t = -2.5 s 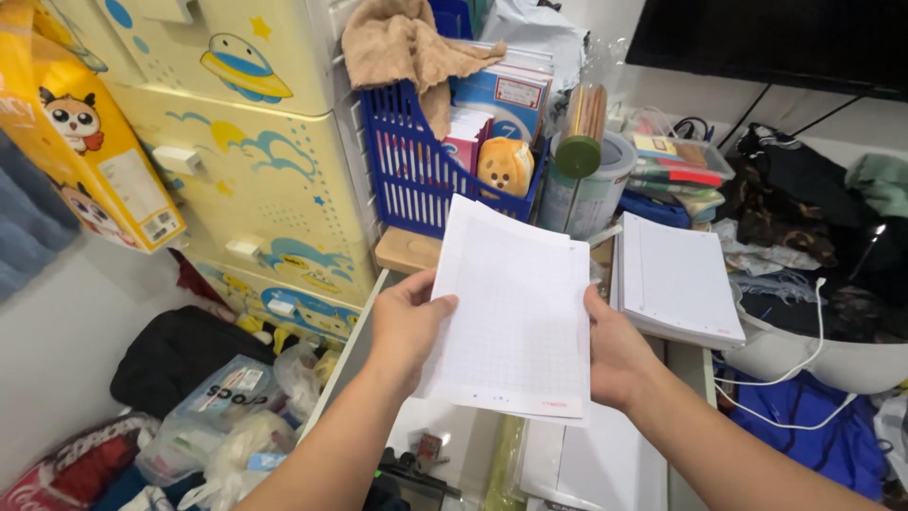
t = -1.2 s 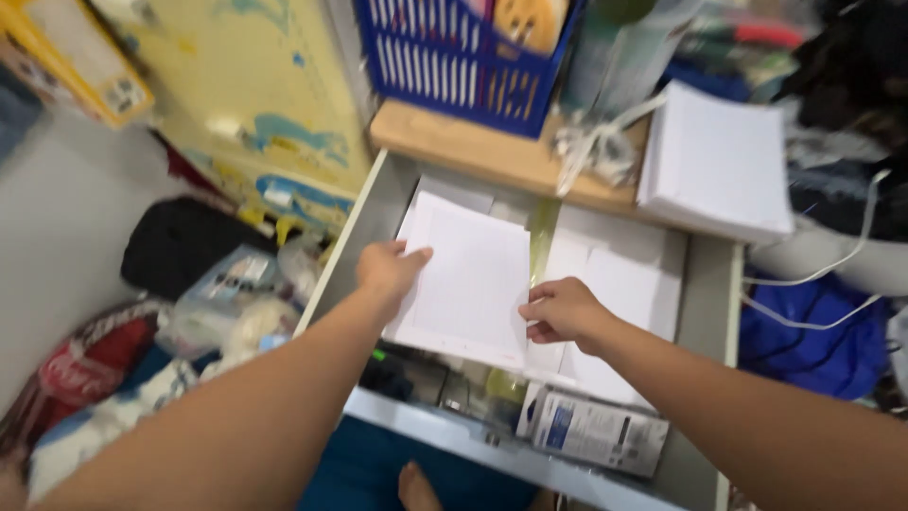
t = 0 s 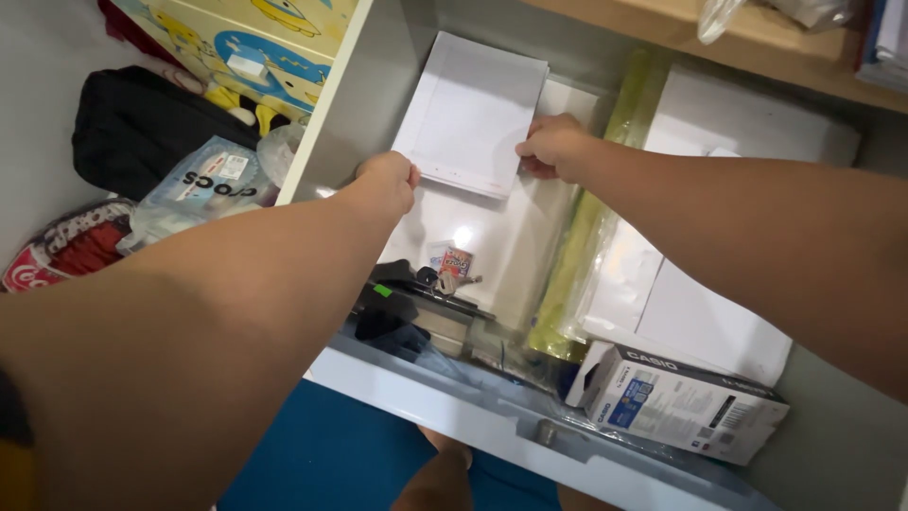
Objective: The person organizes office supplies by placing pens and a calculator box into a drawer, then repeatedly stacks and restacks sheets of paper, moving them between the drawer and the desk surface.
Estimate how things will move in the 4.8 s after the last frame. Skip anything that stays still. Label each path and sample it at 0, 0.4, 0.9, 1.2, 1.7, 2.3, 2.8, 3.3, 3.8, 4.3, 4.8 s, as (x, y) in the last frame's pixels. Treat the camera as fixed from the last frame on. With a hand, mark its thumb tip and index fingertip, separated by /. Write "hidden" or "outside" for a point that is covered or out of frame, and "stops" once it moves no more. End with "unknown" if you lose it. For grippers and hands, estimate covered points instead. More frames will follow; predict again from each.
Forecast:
left hand: (401, 160)/(396, 165) (420, 169)/(418, 181) (421, 172)/(428, 176) (437, 164)/(444, 172) (431, 146)/(426, 170) (740, 34)/(744, 24) outside/(862, 30) outside outside outside outside
right hand: (517, 149)/(517, 143) (512, 164)/(512, 152) (521, 157)/(514, 155) (510, 164)/(502, 175) (529, 142)/(529, 143) (867, 74)/(889, 8) outside outside outside outside outside

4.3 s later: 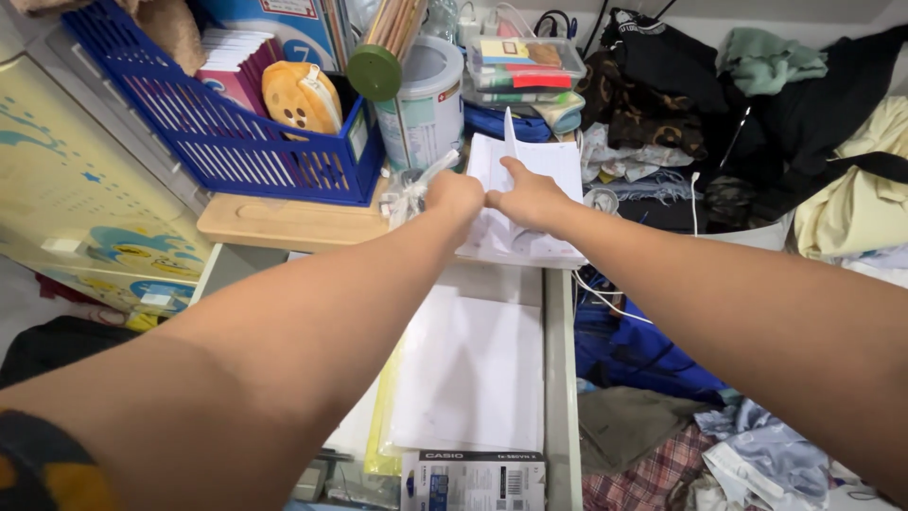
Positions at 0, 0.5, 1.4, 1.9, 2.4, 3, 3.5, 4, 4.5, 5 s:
bundle of white paper sheets with red margin: (536, 187) (533, 186) (522, 183) (506, 179) (525, 183) (364, 338) (318, 318) (335, 308) stops
left hand: (476, 190)/(466, 194) (481, 195)/(479, 195) (495, 177)/(501, 190) (492, 184)/(500, 169) (487, 198)/(495, 178) (281, 379)/(306, 357) (265, 355)/(268, 343) (288, 349)/(295, 348) (291, 343)/(303, 346) (276, 332)/(279, 346)
right hand: (488, 202)/(508, 159) (499, 188)/(506, 152) (499, 185)/(516, 151) (503, 185)/(509, 159) (530, 181)/(530, 174) (394, 318)/(391, 324) (340, 355)/(343, 347) (340, 351)/(342, 337) (336, 349)/(339, 351) (332, 329)/(342, 332)

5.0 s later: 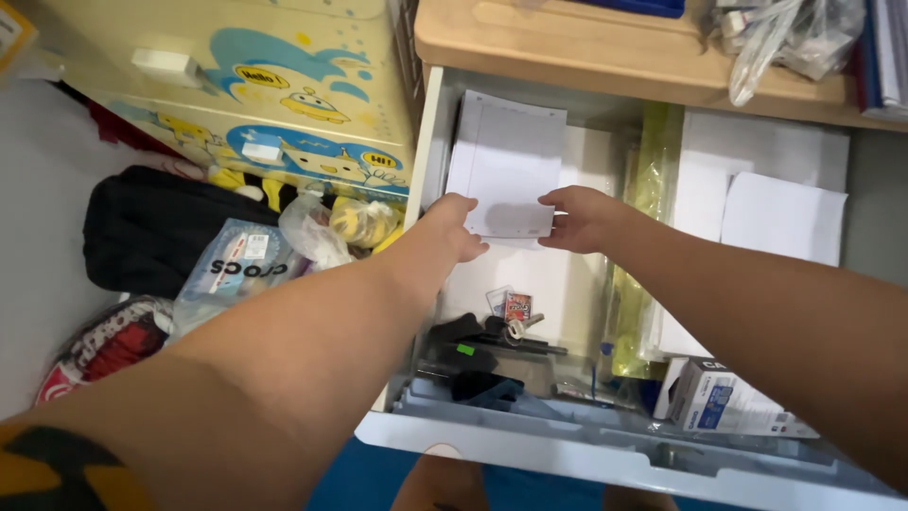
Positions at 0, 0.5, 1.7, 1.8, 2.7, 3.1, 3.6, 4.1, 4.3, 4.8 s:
left hand: (473, 200)/(459, 216) (500, 170)/(484, 184) (585, 205)/(567, 203) (589, 205)/(570, 205) (602, 163)/(587, 167) (591, 155)/(579, 158) (579, 176)/(567, 171) (572, 217)/(563, 207) (550, 241)/(548, 235) (483, 255)/(496, 236)
right hand: (545, 201)/(542, 205) (557, 202)/(559, 201) (714, 254)/(695, 253) (722, 253)/(701, 253) (715, 224)/(694, 227) (700, 215)/(684, 219) (780, 195)/(752, 193) (800, 250)/(773, 243) (818, 259)/(791, 251) (716, 233)/(686, 232)

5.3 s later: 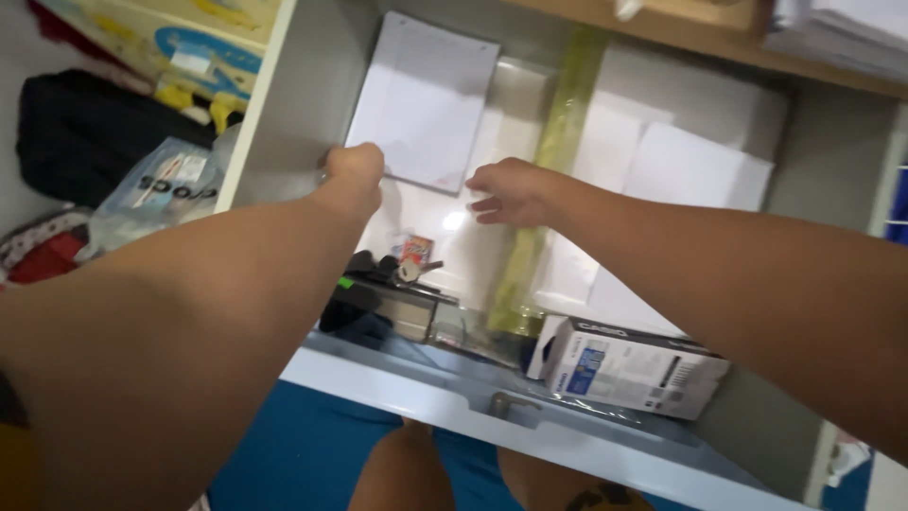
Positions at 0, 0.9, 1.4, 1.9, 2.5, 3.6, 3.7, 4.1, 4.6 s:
bundle of white paper sheets with red margin: (424, 102) (421, 102) (435, 84) (529, 213) (641, 85) (804, 18) (797, 3) (710, 128) (721, 119)
left hand: (372, 146)/(365, 147) (377, 139)/(368, 138) (370, 125)/(369, 117) (484, 208)/(446, 185) outside outside outside (763, 67)/outside (765, 49)/outside
right hand: (472, 181)/(471, 179) (465, 162)/(460, 166) (513, 109)/(485, 137) (572, 204)/(551, 188) (836, 26)/(774, 30) outside outside (883, 123)/outside outside

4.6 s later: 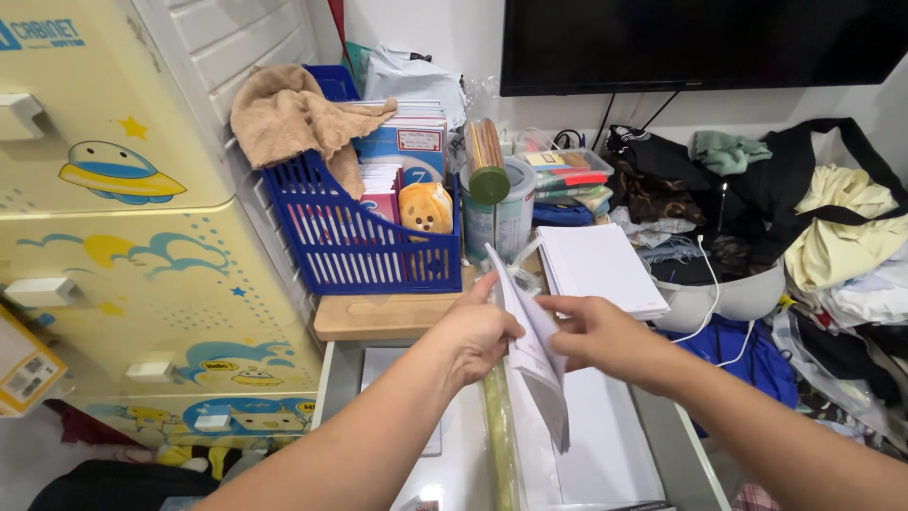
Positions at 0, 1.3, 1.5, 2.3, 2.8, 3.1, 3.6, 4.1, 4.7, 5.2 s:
bundle of white paper sheets with red margin: (532, 346) (568, 353) (574, 358) (579, 404) (531, 372) (480, 421) (410, 410) (392, 403) (384, 399) (397, 386)
left hand: (518, 329)/(500, 272) (530, 316)/(510, 259) (532, 319)/(513, 264) (525, 329)/(495, 290) (480, 384)/(479, 399) (432, 411)/(419, 396) (390, 445)/(382, 430) (369, 460)/(366, 463) (371, 448)/(379, 457) (398, 433)/(399, 440)
right hand: (553, 347)/(534, 305) (588, 322)/(569, 311) (589, 313)/(573, 319) (551, 355)/(534, 330) (605, 346)/(596, 331) (552, 442)/(546, 433) (469, 433)/(468, 432) (429, 439)/(433, 437) (428, 423)/(429, 424) (449, 432)/(452, 415)

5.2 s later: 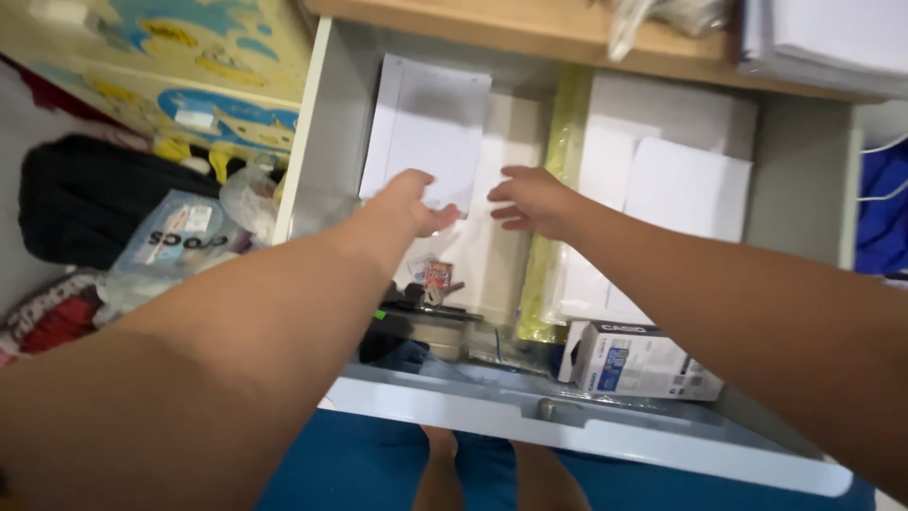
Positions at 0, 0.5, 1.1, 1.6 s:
left hand: (430, 177)/(429, 184) (720, 49)/(733, 39) (763, 7)/(745, 11) outside/(769, 1)
right hand: (497, 192)/(503, 170) (742, 116)/(732, 113) (907, 70)/(899, 47) (859, 100)/(883, 24)

